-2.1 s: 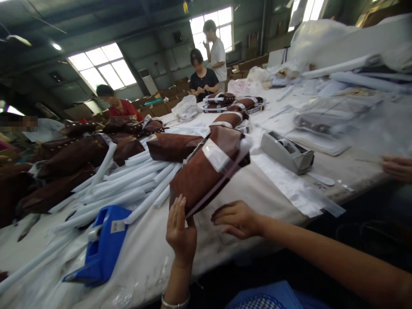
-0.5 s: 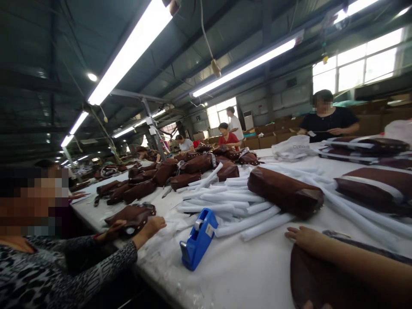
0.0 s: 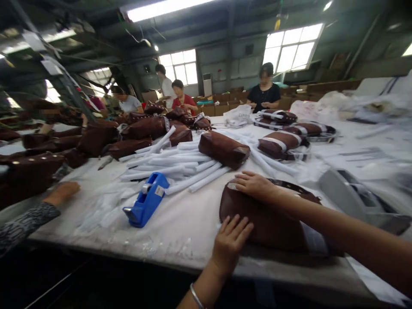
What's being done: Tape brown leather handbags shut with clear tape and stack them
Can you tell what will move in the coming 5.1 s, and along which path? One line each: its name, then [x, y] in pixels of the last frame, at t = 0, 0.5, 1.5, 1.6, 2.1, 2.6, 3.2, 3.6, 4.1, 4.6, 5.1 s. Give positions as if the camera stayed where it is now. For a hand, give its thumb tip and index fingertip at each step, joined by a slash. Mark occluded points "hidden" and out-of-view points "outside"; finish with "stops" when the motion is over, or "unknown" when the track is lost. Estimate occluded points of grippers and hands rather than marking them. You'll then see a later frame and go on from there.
translucent plastic strip: hidden [238, 183] [236, 184] [236, 184] [235, 183] [248, 181] [248, 213] [248, 209] [246, 208] [246, 207] [247, 211]
left hand: [238, 234]/[252, 224] [238, 233]/[252, 224] [239, 233]/[252, 224] [240, 233]/[252, 224] [241, 234]/[252, 224] [239, 234]/[252, 224] [234, 232]/[242, 224] [240, 236]/[253, 227] [240, 242]/[254, 234] [238, 243]/[253, 235] [244, 244]/[253, 235]
right hand: [240, 186]/[234, 190] [231, 183]/[235, 183] [237, 173]/[238, 180] [234, 174]/[237, 181] [227, 178]/[230, 178] [258, 176]/[256, 172] [261, 238]/[249, 235] [268, 246]/[259, 238] [246, 213]/[239, 197] [261, 245]/[251, 229] [268, 274]/[257, 257]

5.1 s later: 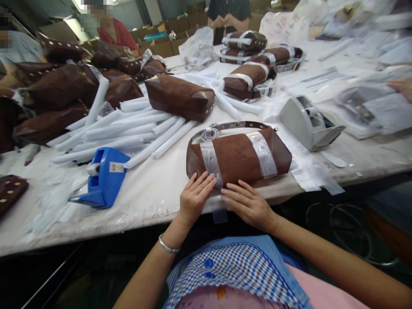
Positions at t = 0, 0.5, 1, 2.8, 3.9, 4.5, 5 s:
brown leather handbag: [238, 157] [237, 158] [236, 156] [230, 155] stops
right hand: [231, 205]/[220, 197] [227, 213]/[216, 211] [227, 194]/[215, 195] unknown

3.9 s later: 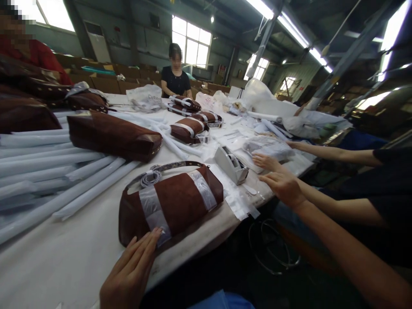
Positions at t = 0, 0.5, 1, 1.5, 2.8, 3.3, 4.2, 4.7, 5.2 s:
brown leather handbag: [173, 203] [172, 200] [176, 201] [175, 201] [178, 202] [180, 168] [184, 107] stops
translucent plastic strip: [154, 212] [148, 214] [154, 219] [152, 214] [139, 216] hidden hidden hidden hidden
left hand: [150, 249]/[159, 234] [150, 251]/[158, 235] [150, 251]/[158, 235] [147, 261]/[158, 246] unknown

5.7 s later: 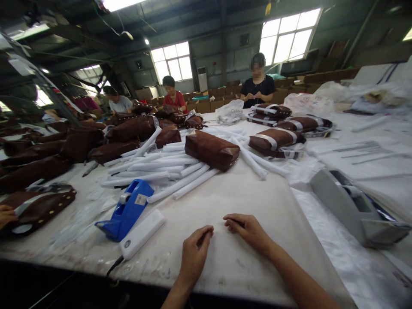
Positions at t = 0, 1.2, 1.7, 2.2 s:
brown leather handbag: [212, 150] [208, 147] [224, 191] [226, 221]
left hand: [212, 234]/[214, 229] [210, 232]/[214, 232] [181, 214]/[196, 208] [214, 242]/[208, 210]
right hand: [228, 221]/[224, 220] [224, 145]/[222, 150] [270, 194]/[268, 181] [255, 265]/[244, 214]

